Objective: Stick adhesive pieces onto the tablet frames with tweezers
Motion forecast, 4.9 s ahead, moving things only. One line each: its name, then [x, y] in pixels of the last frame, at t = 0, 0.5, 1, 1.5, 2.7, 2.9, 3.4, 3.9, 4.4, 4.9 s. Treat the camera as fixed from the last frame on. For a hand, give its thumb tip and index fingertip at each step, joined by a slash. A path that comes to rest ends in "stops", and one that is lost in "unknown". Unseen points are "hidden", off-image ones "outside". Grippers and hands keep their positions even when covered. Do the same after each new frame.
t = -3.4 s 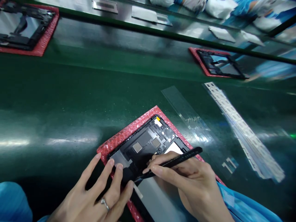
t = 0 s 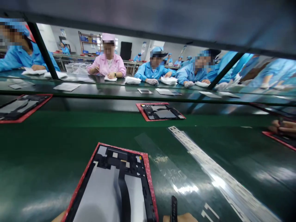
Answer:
black tweezers: hidden [186, 117] [157, 116] [147, 119] [150, 140] [180, 159] [176, 165] [237, 198] [247, 203] [239, 199]
tablet frame on red bubble wrap: hidden [112, 143] [102, 123] [95, 109] stops
tablet frame on red bubble wrap: [161, 112] [161, 112] [161, 112] [154, 108] [129, 113] [127, 123] [127, 146] [127, 193] [134, 188] [134, 188]

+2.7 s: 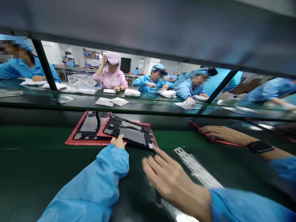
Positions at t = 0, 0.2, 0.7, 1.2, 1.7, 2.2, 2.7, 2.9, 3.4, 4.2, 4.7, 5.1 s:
black tweezers: [156, 179] [197, 206] [191, 214] outside outside outside hidden hidden outside outside stops
tablet frame on red bubble wrap: [129, 132] [126, 144] [126, 180] outside outside outside outside outside outside outside outside outside
left hand: [122, 130]/[121, 130] [112, 135]/[113, 135] unknown
right hand: [149, 167]/[141, 164] [195, 218]/[178, 210] [176, 207]/[175, 203] outside outside outside unknown

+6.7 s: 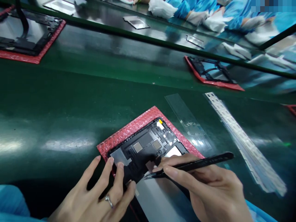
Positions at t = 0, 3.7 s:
black tweezers: [190, 166] [210, 76]
tablet frame on red bubble wrap: [155, 174] [123, 53]
left hand: [120, 207]/[135, 185] [104, 25]/[100, 24]
right hand: [164, 166]/[165, 165] [202, 77]/[201, 75]

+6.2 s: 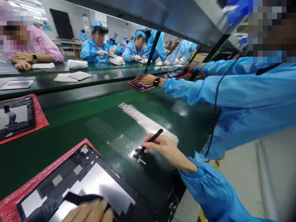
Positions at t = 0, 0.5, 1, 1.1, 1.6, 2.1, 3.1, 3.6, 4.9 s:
black tweezers: [150, 141] [156, 143] [155, 143] [155, 143] [154, 161] outside [68, 201] stops
tablet frame on red bubble wrap: hidden [86, 179] [86, 179] [86, 179] [93, 211] [95, 214] [108, 209] [112, 209] [123, 207]
L-shaped adhesive piece: [141, 161] [141, 161] [142, 161] [142, 161] [144, 196] outside outside outside outside
right hand: [143, 142]/[144, 145] [149, 144]/[151, 146] [148, 144]/[149, 146] [149, 143]/[150, 146] [146, 162]/[146, 166] outside [60, 214]/[56, 219] [59, 214]/[54, 219] [59, 212]/[56, 217]

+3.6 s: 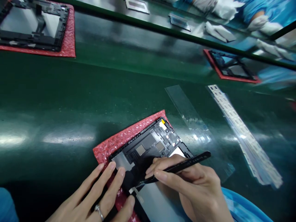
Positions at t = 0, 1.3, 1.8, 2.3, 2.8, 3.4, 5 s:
black tweezers: [175, 169] [175, 167] [176, 167] [176, 168] [188, 165] [183, 180] hidden
tablet frame on red bubble wrap: [155, 175] [154, 175] [154, 174] [152, 174] [151, 173] [150, 172] [145, 171]
L-shaped adhesive piece: [136, 194] [137, 193] [138, 193] [139, 193] [142, 197] stops
left hand: [118, 214]/[134, 196] [117, 210]/[132, 197] [119, 209]/[133, 193] [121, 206]/[132, 192] [125, 221]/[138, 189] [120, 203]/[135, 186] unknown
right hand: [156, 171]/[155, 174] [157, 169]/[158, 174] [157, 170]/[157, 175] [157, 170]/[157, 175] [166, 168]/[167, 169] [162, 182]/[163, 185] unknown

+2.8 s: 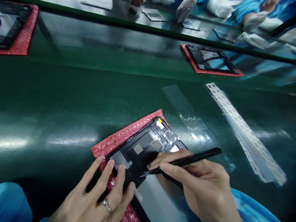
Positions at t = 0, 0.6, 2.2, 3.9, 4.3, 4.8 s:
black tweezers: [181, 162] [177, 176] hidden [259, 123] [236, 133] [240, 131]
tablet frame on red bubble wrap: [153, 174] [151, 173] [146, 171] [105, 56] [91, 54] [91, 54]
clear plastic backing film: [189, 121] [189, 121] [189, 121] [189, 121] [171, 130] [167, 131]
left hand: [123, 220]/[135, 188] [118, 202]/[132, 184] unknown
right hand: [161, 166]/[161, 167] [157, 180]/[157, 182] unknown

